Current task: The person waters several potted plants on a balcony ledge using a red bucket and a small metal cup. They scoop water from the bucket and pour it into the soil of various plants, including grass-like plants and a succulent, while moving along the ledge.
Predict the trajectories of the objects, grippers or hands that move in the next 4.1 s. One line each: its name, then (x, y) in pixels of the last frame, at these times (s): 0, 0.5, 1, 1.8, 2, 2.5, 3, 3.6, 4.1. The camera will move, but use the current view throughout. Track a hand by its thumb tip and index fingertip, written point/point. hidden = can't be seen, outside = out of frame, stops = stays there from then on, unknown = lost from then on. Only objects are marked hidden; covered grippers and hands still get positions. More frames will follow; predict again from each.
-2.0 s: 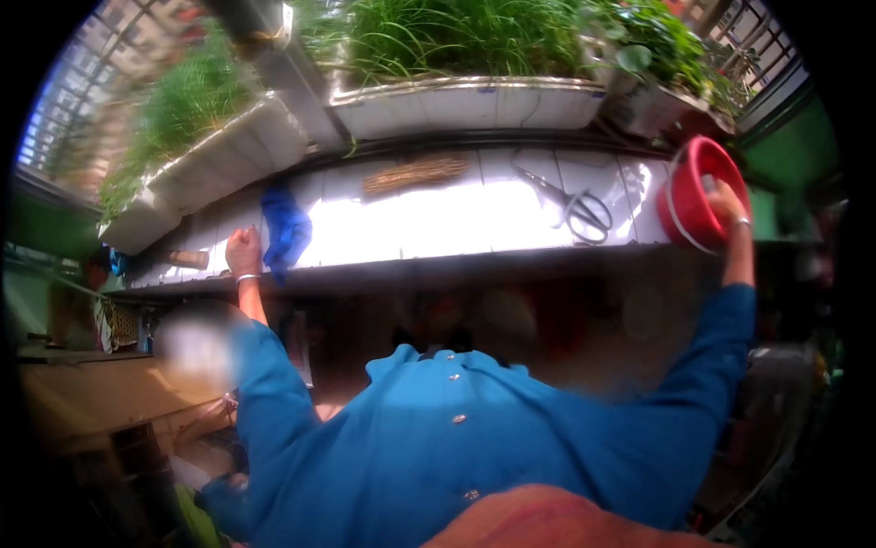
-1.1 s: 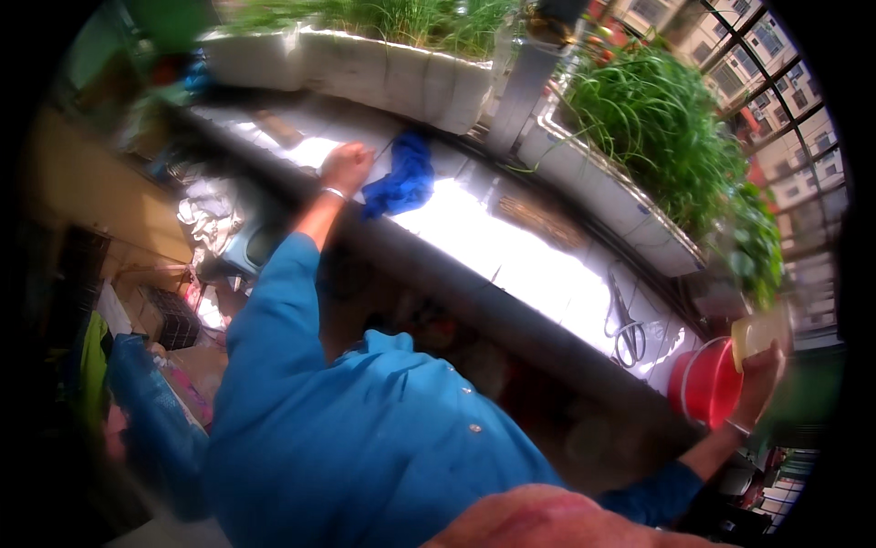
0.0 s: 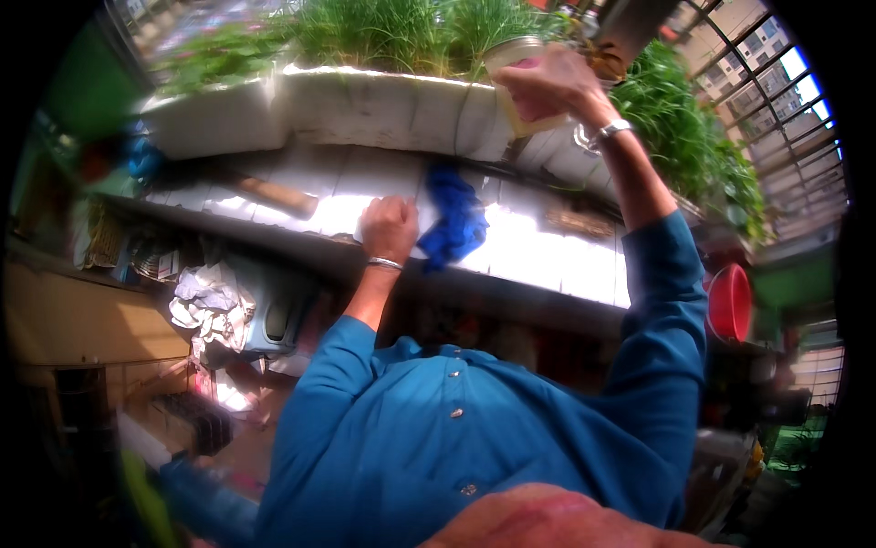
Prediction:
clear jar cup with metal rim and pink label: (528, 86) (524, 88) (522, 78) (479, 45) (463, 32) (365, 23) (266, 26) (240, 30) (202, 32)
left hand: (412, 201)/(402, 215) (415, 202)/(405, 217) (416, 205)/(408, 215) (416, 204)/(411, 216) (417, 203)/(409, 217) (423, 204)/(416, 215) (427, 205)/(420, 211) (433, 209)/(428, 213) (440, 212)/(434, 217)
right hand: (501, 77)/(529, 86) (495, 85)/(525, 80) (499, 78)/(530, 65) (453, 53)/(477, 28) (436, 34)/(454, 14) (337, 31)/(349, 4) (247, 48)/(254, 15) (239, 53)/(219, 12) (206, 47)/(183, 30)

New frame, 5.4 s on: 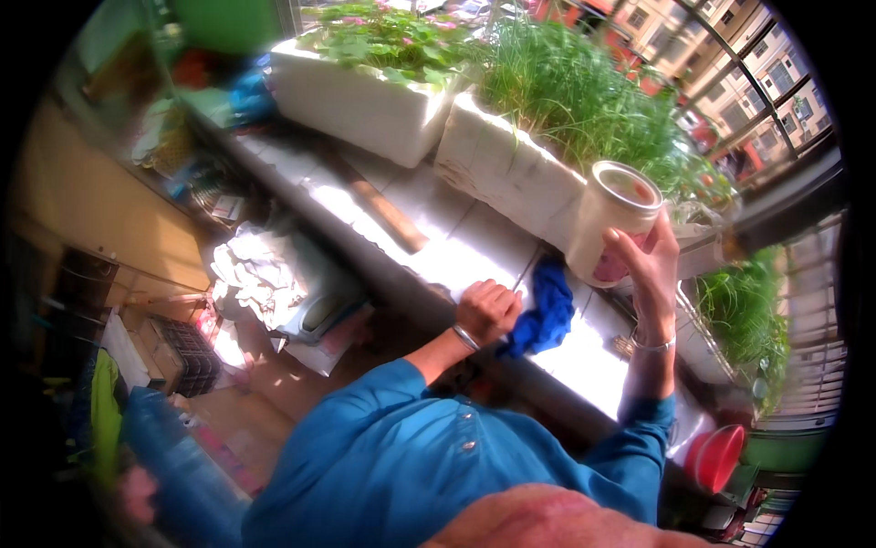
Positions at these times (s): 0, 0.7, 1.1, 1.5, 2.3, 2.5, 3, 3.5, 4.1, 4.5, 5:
red plastic bucket with white handle: (714, 458) (714, 458) (714, 458) (714, 458) (714, 458) (714, 458) (717, 458) (715, 441) (710, 442) (702, 487) (680, 544)
clear jar cup with metal rim and pink label: (613, 225) (660, 391) (662, 425) (654, 463) (631, 543) outside outside outside outside outside outside
left hand: (517, 292)/(503, 307) (503, 279)/(485, 298) (494, 264)/(478, 279) (472, 250)/(457, 267) (614, 452)/(610, 449) (677, 471)/(675, 458) (718, 448)/(702, 421) (718, 413)/(717, 404) (713, 415)/(712, 409) (707, 468)/(708, 461) (688, 530)/(690, 522)
right hand: (610, 227)/(628, 185) (651, 396)/(678, 374) (654, 429)/(680, 412) (638, 466)/(675, 454) (622, 542)/(645, 545) outside outside outside outside outside outside

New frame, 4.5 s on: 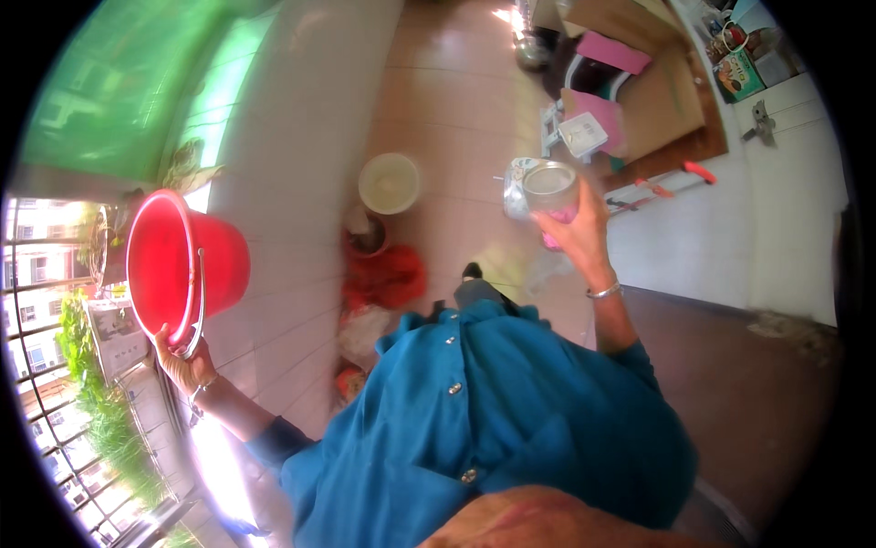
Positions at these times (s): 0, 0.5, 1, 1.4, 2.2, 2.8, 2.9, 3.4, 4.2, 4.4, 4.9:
red plastic bucket with white handle: (183, 267) (324, 93) outside outside outside outside outside outside outside stops
clear jar cup with metal rim and pink label: (553, 201) (578, 148) (575, 75) (557, 33) outside outside outside outside outside outside outside
left hand: (165, 321)/(163, 321) (266, 149)/(263, 141) (376, 10)/(371, 8) outside outside outside outside outside outside outside outside
right hand: (535, 217)/(569, 171) (564, 161)/(595, 128) (559, 80)/(587, 65) (545, 35)/(567, 24) outside outside outside outside outside outside outside

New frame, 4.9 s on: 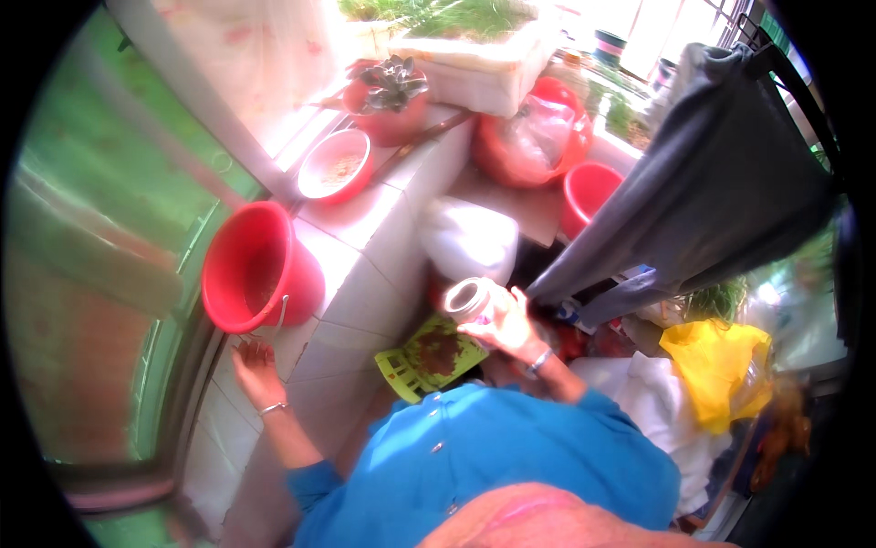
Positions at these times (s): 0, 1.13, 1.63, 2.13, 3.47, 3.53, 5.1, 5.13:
clear jar cup with metal rim and pink label: (471, 307) (495, 271) (257, 221) (273, 269) (211, 236) (215, 225) (537, 15) (536, 14)
left hand: (229, 347)/(244, 342) (349, 343)/(343, 371) (293, 369)/(296, 396) (293, 358)/(295, 380) (263, 359)/(279, 376) (256, 356)/(272, 374) (244, 367)/(248, 369) (244, 368)/(248, 369)
right hand: (462, 332)/(484, 280) (477, 285)/(499, 238) (255, 255)/(245, 180) (284, 277)/(254, 251) (217, 249)/(205, 216) (220, 237)/(216, 199) (533, 21)/(527, 7) (533, 22)/(526, 8)

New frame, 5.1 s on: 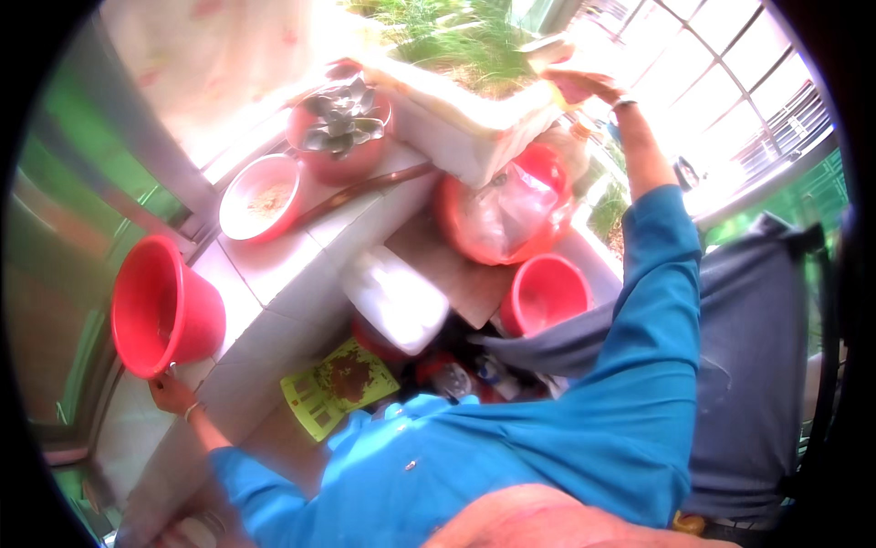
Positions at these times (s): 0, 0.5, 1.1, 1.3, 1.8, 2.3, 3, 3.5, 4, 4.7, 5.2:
clear jar cup with metal rim and pink label: (558, 70) (545, 71) (564, 58) (574, 56) (586, 58) (537, 33) (515, 34) (459, 32) outside (155, 299) (180, 311)
left hand: (154, 368)/(158, 368) (156, 372)/(150, 373) (158, 372)/(151, 379) (155, 373)/(149, 382) (165, 387)/(159, 396) (176, 407)/(169, 415) (177, 410)/(169, 417) (162, 382)/(151, 386) (165, 368)/(162, 371) (166, 362)/(174, 369) (166, 364)/(175, 373)
right hand: (550, 79)/(551, 58) (538, 94)/(537, 65) (554, 68)/(563, 43) (565, 71)/(574, 45) (573, 58)/(585, 37) (529, 43)/(538, 13) (501, 26)/(505, 12) (454, 37)/(441, 23) (434, 17)/outside (168, 315)/(151, 282) (187, 319)/(172, 304)

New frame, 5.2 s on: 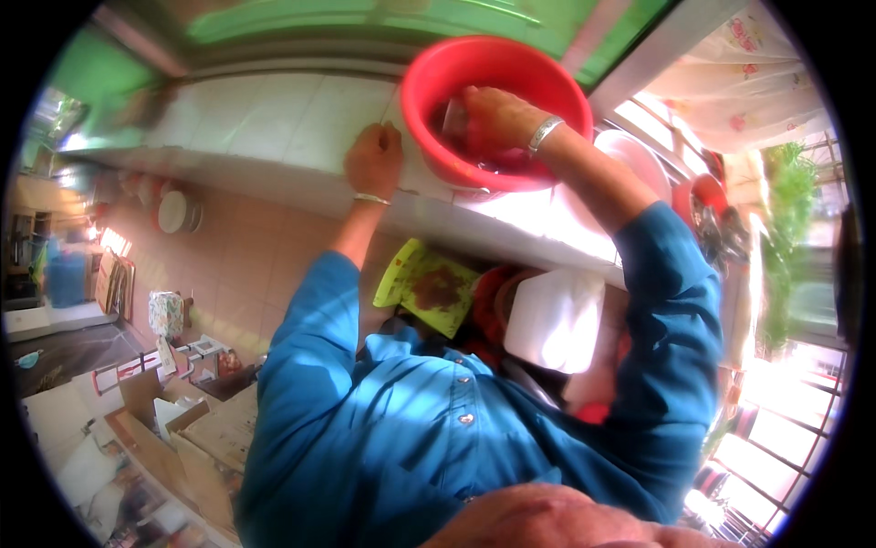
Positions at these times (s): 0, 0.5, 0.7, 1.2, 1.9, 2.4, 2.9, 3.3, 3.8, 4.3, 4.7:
clear jar cup with metal rim and pink label: (472, 125) (481, 99) (580, 84) (805, 273) (780, 309) (784, 315) (778, 247) (769, 244) (786, 266) (792, 268) (785, 266)
left hand: (391, 127)/(386, 142) (388, 130)/(383, 124) (389, 128)/(385, 122) (388, 124)/(379, 119) (374, 132)/(367, 133) (546, 198)/(527, 212) (539, 190)/(523, 203) (533, 191)/(521, 208) (529, 193)/(516, 212) (520, 196)/(512, 216) (518, 197)/(512, 217)
right hand: (472, 139)/(470, 109) (480, 123)/(473, 64) (574, 102)/(567, 66) (807, 245)/(809, 228) (775, 298)/(788, 291) (786, 293)/(798, 280) (766, 256)/(794, 230) (757, 251)/(786, 215) (778, 265)/(794, 239) (781, 266)/(810, 254) (770, 272)/(803, 261)

